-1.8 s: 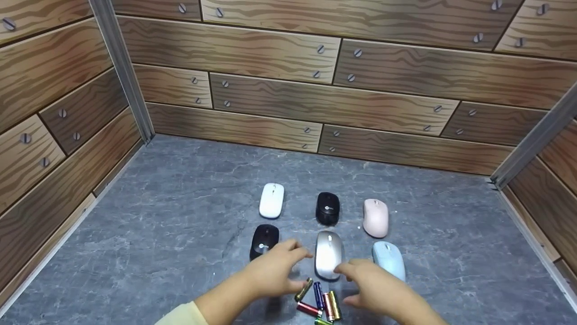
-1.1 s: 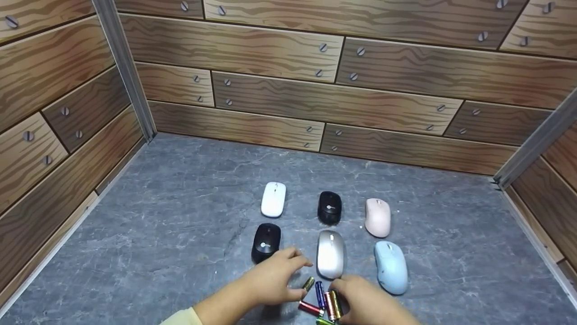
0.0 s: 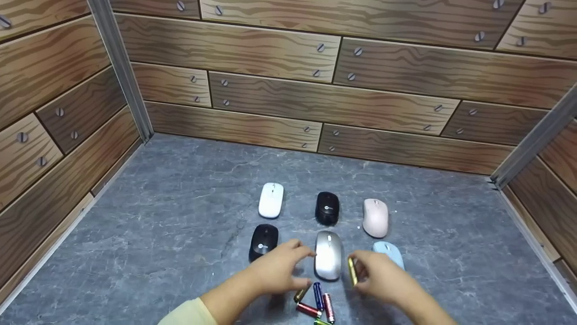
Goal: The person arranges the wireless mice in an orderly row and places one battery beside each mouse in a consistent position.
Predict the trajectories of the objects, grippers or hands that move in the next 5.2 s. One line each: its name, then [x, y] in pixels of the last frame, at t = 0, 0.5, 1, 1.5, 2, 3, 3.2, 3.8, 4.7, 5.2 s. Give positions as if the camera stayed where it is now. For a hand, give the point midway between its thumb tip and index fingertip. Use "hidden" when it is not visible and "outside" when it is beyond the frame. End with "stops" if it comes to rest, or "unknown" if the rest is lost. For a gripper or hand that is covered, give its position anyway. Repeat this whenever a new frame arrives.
yellow and black battery: [352, 272] [378, 222] [397, 213] [392, 222] [390, 221] hidden hidden [390, 221] stops
left hand: [322, 269] [342, 231] [347, 218] [349, 221] [346, 222] [332, 222] [326, 229] [323, 252] [319, 280] [320, 284]
right hand: [358, 275] [383, 227] [402, 218] [397, 226] [394, 219] [385, 217] [375, 226] [354, 260] [335, 304] [336, 310]

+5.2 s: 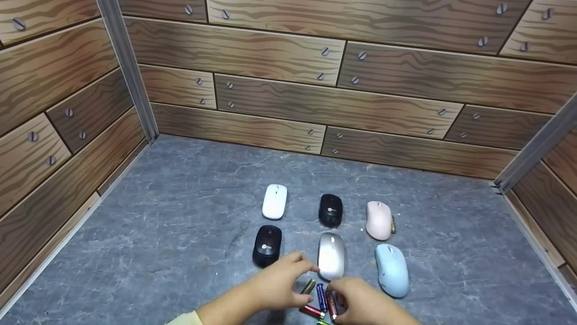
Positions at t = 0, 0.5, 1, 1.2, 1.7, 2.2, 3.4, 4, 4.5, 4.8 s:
red battery: [331, 304] [331, 303] [330, 303] [330, 303] [338, 287] [346, 257] [348, 219] [343, 211] stops
left hand: [323, 285] [324, 286] [323, 285] [323, 284] [323, 278] [320, 251] [322, 210] [322, 212] [320, 212] [317, 216]
right hand: [339, 311] [339, 310] [338, 310] [337, 310] [346, 292] [354, 260] [357, 225] [353, 217] [354, 215] [358, 216]

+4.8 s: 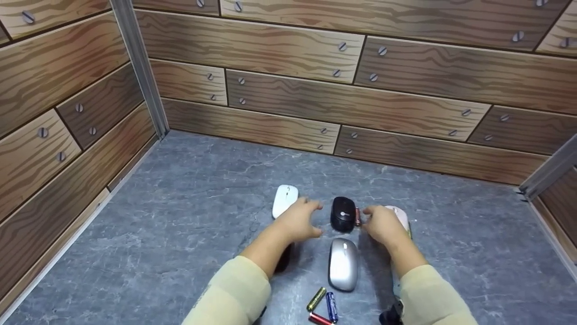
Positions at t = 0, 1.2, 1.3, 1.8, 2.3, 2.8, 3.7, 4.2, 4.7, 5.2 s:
blue battery: [332, 306] [332, 306] [332, 306] [332, 306] [332, 307] [333, 305] [336, 293] [333, 261] [321, 226] [308, 215]
left hand: [329, 221] [329, 273] [329, 278] [328, 293] [330, 296] [329, 296] [328, 293] [323, 274] [308, 236] [288, 214]
right hand: [372, 221] [353, 267] [352, 272] [342, 303] [340, 309] [342, 310] [344, 299] [339, 265] [326, 230] [316, 222]

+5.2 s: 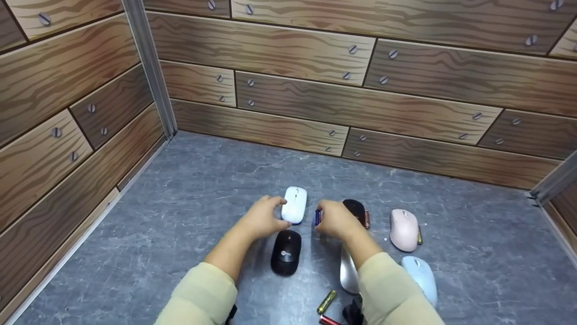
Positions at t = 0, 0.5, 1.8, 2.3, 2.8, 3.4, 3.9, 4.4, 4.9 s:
blue battery: [317, 218] [314, 216] [307, 209] stops
yellow and black battery: [326, 302] [326, 302] [326, 302] [326, 302] [326, 302] [326, 302] [326, 300] [320, 297] [314, 303]
left hand: [297, 216] [294, 214] [293, 216] [297, 219] [309, 234] [323, 265] [326, 272] stops
right hand: [325, 224] [322, 225] [319, 212] [331, 215] [339, 239] [343, 278] [332, 304] [327, 304] [321, 311]

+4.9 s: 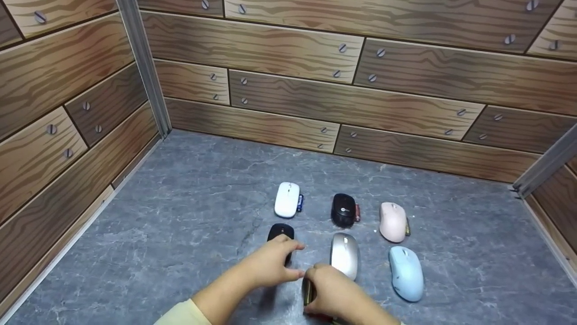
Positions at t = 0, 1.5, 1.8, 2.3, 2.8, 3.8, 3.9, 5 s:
yellow and black battery: [307, 292] [303, 245] [300, 244] [296, 245] [295, 246] [296, 245] [296, 245] hidden
left hand: [313, 261] [286, 235] [277, 231] [276, 235] [279, 236] [303, 242] [309, 247] [323, 263]
right hand: [313, 299] [310, 252] [307, 249] [304, 249] [304, 246] [327, 269] [330, 276] [327, 296]

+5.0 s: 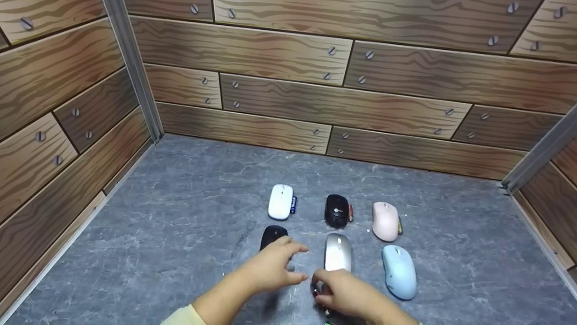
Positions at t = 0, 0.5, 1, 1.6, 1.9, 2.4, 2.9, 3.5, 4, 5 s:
red battery: [321, 300] [320, 301] [325, 292] [352, 253] [359, 251] [354, 257] stops
left hand: [317, 264] [317, 265] [317, 265] [333, 252] [338, 249] [338, 251] [336, 253] [332, 256] [332, 275] [330, 281]
right hand: [322, 296] [330, 305] [335, 297] [356, 258] [364, 259] [359, 264] [359, 266] [359, 267] [343, 317] outside

